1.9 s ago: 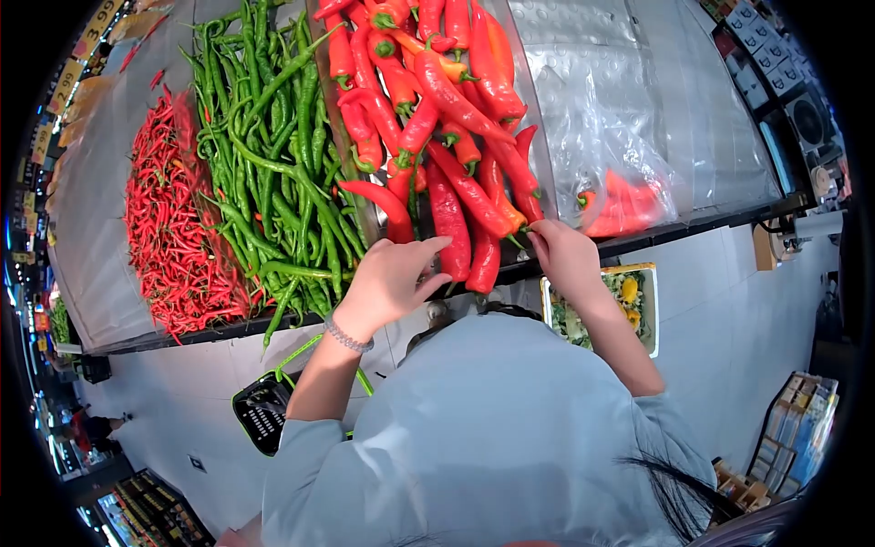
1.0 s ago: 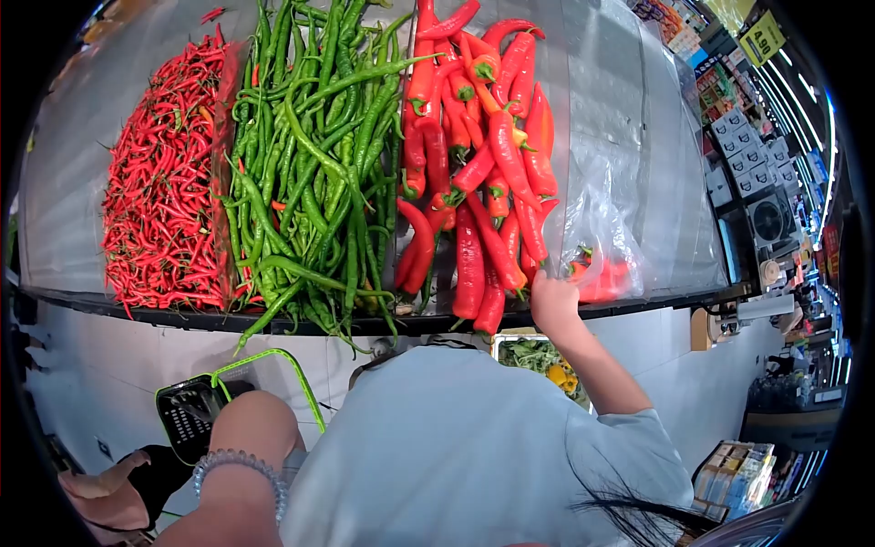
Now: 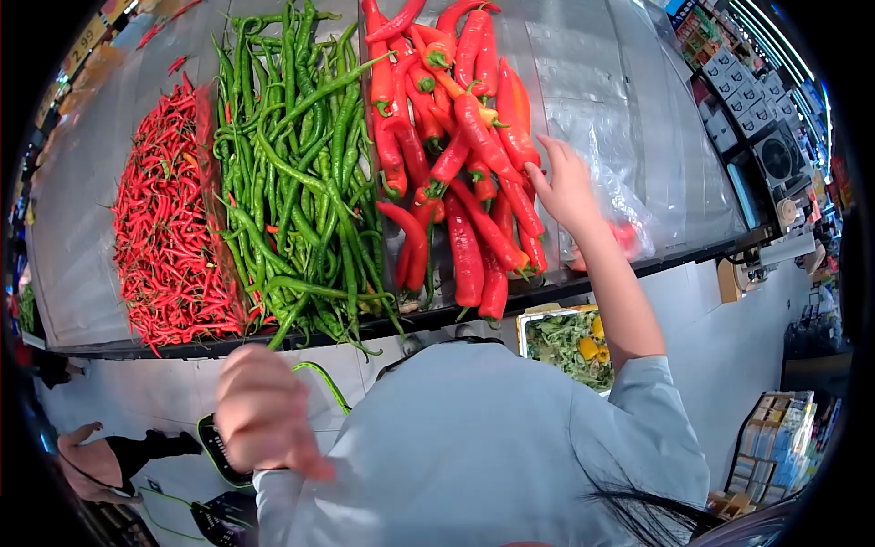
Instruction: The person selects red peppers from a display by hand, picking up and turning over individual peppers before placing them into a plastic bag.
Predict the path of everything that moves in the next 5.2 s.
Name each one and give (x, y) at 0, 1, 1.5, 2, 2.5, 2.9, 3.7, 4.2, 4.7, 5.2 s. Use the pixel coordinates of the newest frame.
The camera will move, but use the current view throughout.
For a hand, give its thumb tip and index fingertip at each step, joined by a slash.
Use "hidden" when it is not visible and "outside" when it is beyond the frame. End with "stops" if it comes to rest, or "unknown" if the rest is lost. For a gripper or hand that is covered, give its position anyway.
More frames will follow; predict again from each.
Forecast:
thick red pepper: (517, 141) (545, 202) (548, 214) (450, 187) (475, 217) (494, 222) (608, 230) hidden hidden hidden
straight red pepper: hidden hidden hidden (509, 196) (509, 196) (509, 196) (509, 196) (509, 196) (516, 190) (451, 209)
left hand: (342, 476)/(298, 419) (490, 290)/(500, 265) (517, 237)/(547, 200) (482, 192)/(478, 194) (493, 233)/(478, 200) (497, 195)/(495, 168) (608, 214)/(609, 220) (417, 303)/(402, 287) (425, 313)/(418, 303) (471, 229)/(476, 203)
right hand: (533, 169)/(541, 141) (548, 228)/(558, 202) (552, 253)/(570, 211) (615, 211)/(620, 177) (588, 163)/(617, 136) (638, 210)/(638, 193) (656, 209)/(663, 181) (584, 178)/(587, 158) (522, 181)/(530, 186) (518, 258)/(512, 243)

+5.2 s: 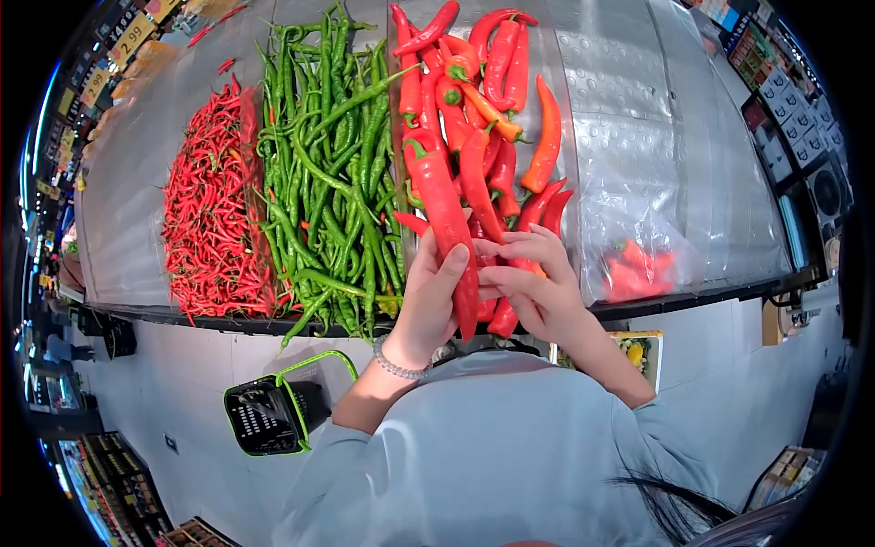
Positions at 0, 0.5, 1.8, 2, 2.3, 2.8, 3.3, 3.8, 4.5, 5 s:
straight red pepper: (446, 226) (412, 252) hidden hidden hidden hidden hidden hidden hidden hidden
tapered red pepper with long stem: (517, 71) (517, 71) (517, 71) (517, 71) (517, 71) (517, 71) (517, 71) (517, 71) (530, 75) (554, 155)
left hand: (458, 248)/(474, 221) (437, 281)/(432, 235) (357, 433)/(364, 425) (357, 421)/(366, 418) (353, 416)/(364, 418) (365, 419)/(378, 418) (437, 405)/(435, 406) (469, 390)/(464, 393) (449, 385)/(442, 378) (529, 210)/(525, 186)
right hand: (508, 281)/(498, 266) (442, 310)/(441, 295) (514, 427)/(511, 425) (517, 428)/(511, 427) (519, 429)/(509, 430) (523, 399)/(521, 405) (578, 224)/(573, 214) (527, 103)/(507, 89) (552, 94)/(535, 77) (592, 88)/(553, 97)

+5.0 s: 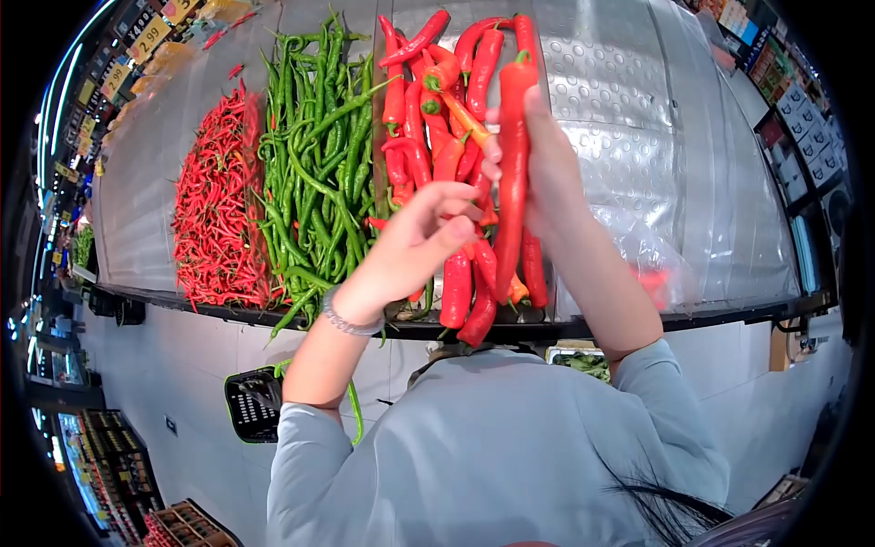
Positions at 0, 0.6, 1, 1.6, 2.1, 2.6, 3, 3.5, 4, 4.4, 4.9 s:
tapered red pepper with long stem: (513, 164) (456, 255) (426, 272) (384, 299) (392, 295) (415, 213) (424, 228) (382, 274) (341, 319) (338, 311) (340, 297)
curved red pepper with thin stem: (535, 273) (535, 273) (535, 273) (532, 266) (533, 187) (464, 230) (476, 232) (517, 237) (506, 74) (506, 105) (506, 105)
red pepper with orange shoulder: (507, 236) (507, 236) (507, 236) (507, 236) (507, 236) (507, 236) (507, 236) (507, 236) (507, 236) (507, 236) (514, 273)
left hand: (460, 219)/(470, 195) (417, 261)/(452, 305) (420, 310)/(450, 309) (364, 304)/(392, 272) (407, 293)/(417, 277) (429, 205)/(457, 189) (487, 241)/(464, 221) (414, 269)/(407, 267) (359, 308)/(355, 309) (359, 305)/(354, 305) (364, 295)/(358, 292)
right hand: (539, 92)/(503, 104) (462, 256)/(436, 219) (517, 240)/(519, 226) (541, 224)/(535, 215) (566, 150)/(563, 136) (504, 322)/(497, 306) (480, 294)/(490, 230) (515, 235)/(488, 237) (496, 98)/(522, 77) (515, 212)/(497, 197) (517, 254)/(502, 247)

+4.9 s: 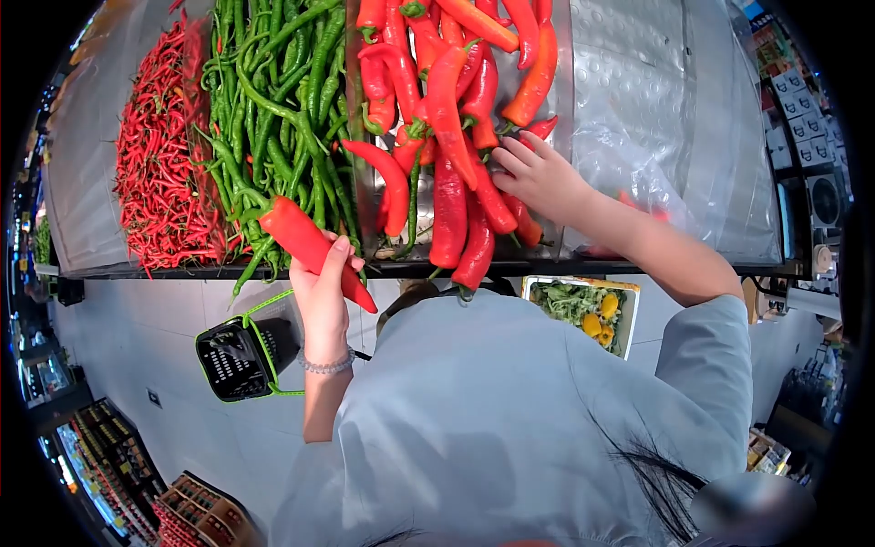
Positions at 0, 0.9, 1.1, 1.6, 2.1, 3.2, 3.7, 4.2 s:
clear plastic bag of peppers: (629, 191) (629, 191) (629, 191) (629, 191) (647, 218) (649, 208) (619, 201) (626, 211)
tapered red pepper with long stem: (313, 249) (362, 185) (515, 165) (576, 191) (576, 191) (576, 191) (576, 191) (569, 182)
red pepper with orange shoulder: (520, 205) (577, 144) (599, 164) (603, 183) (576, 153) (669, 193) hidden hidden
left hand: (341, 240)/(334, 237) (377, 196)/(384, 155) (530, 192)/(513, 154) (542, 177)/(537, 140) (466, 95)/(493, 107) (678, 190)/(684, 206) (553, 179)/(530, 156) (549, 175)/(528, 149)
right hand: (521, 183)/(505, 174) (561, 159)/(551, 148) (575, 184)/(567, 169) (570, 193)/(561, 173) (572, 137)/(588, 146) (700, 170)/(691, 172) (663, 154)/(657, 157) (665, 194)/(662, 190)

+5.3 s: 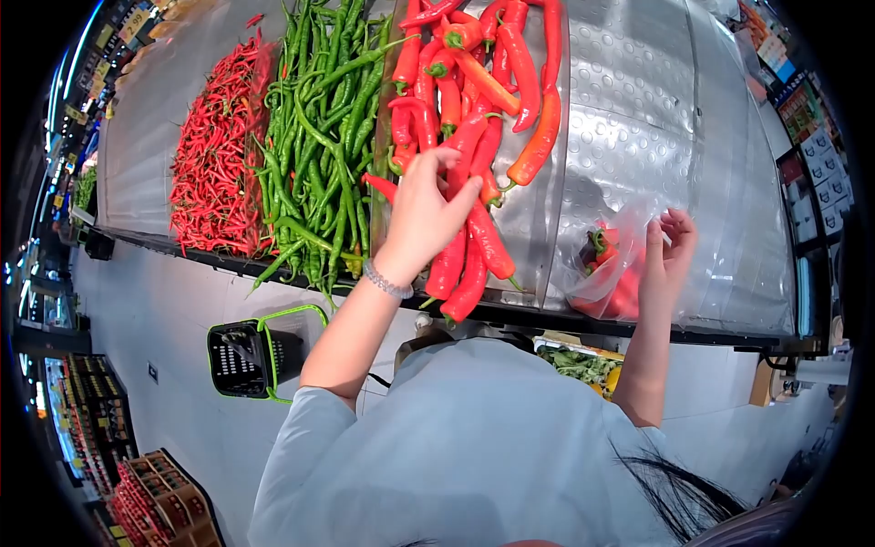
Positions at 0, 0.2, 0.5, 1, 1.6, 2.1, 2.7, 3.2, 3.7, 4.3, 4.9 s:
clear plastic bag of peppers: (615, 267) (610, 261) (595, 258) stops
long wavy red pepper: (465, 148) (465, 137) (450, 131) (512, 216) (457, 188) (512, 202) stops
orange-red pepper: hidden hidden hidden hidden hidden (455, 148) (455, 148) (455, 148) (455, 148) (426, 201) (433, 178)
left hand: (485, 186)/(464, 162) (475, 161)/(440, 139) (467, 148)/(447, 135) (442, 171)/(430, 142) (366, 220)/(369, 177) (318, 229)/(321, 207) (276, 250)/(273, 243) (292, 252)/(288, 242) (312, 255)/(308, 246) (365, 256)/(360, 224) (403, 169)/(447, 162)
right hand: (655, 223)/(664, 212) (618, 225)/(638, 209) (553, 239)/(576, 216) (506, 240)/(530, 202) (450, 200)/(481, 163) (501, 205)/(518, 163) (480, 179)/(478, 159) (498, 205)/(479, 182) (492, 209)/(492, 195) (459, 152)/(460, 139) (600, 206)/(649, 172)

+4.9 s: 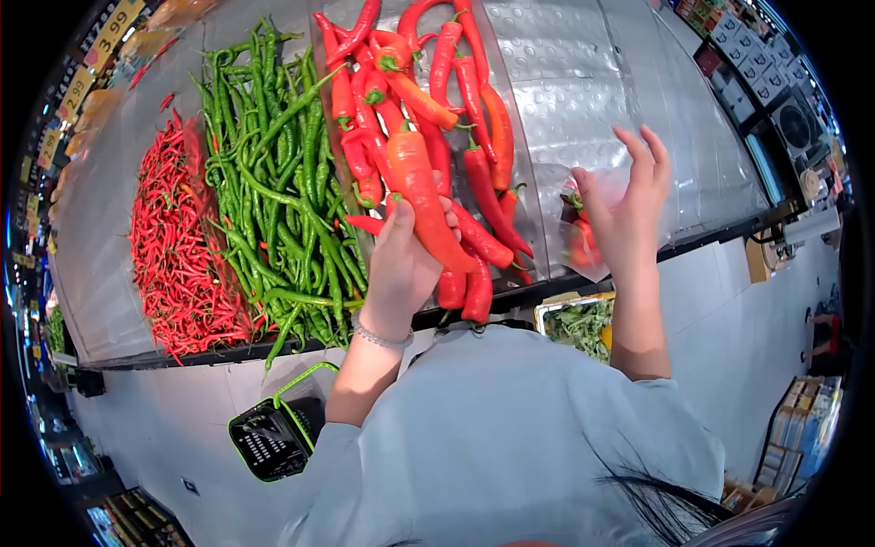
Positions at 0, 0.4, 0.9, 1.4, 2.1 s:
clear plastic bag of peppers: (585, 226) (619, 217) (614, 203) (622, 207) (626, 206)
orange-red pepper: (424, 198) (567, 192) (601, 211) (611, 220) (623, 213)
left hand: (396, 200)/(433, 179) (579, 192)/(574, 175) (618, 221)/(632, 230) (571, 228)/(558, 223) (571, 264)/(562, 244)
right hand: (586, 173)/(620, 130) (647, 216)/(658, 184) (638, 200)/(628, 186) (662, 167)/(656, 155) (665, 182)/(643, 188)

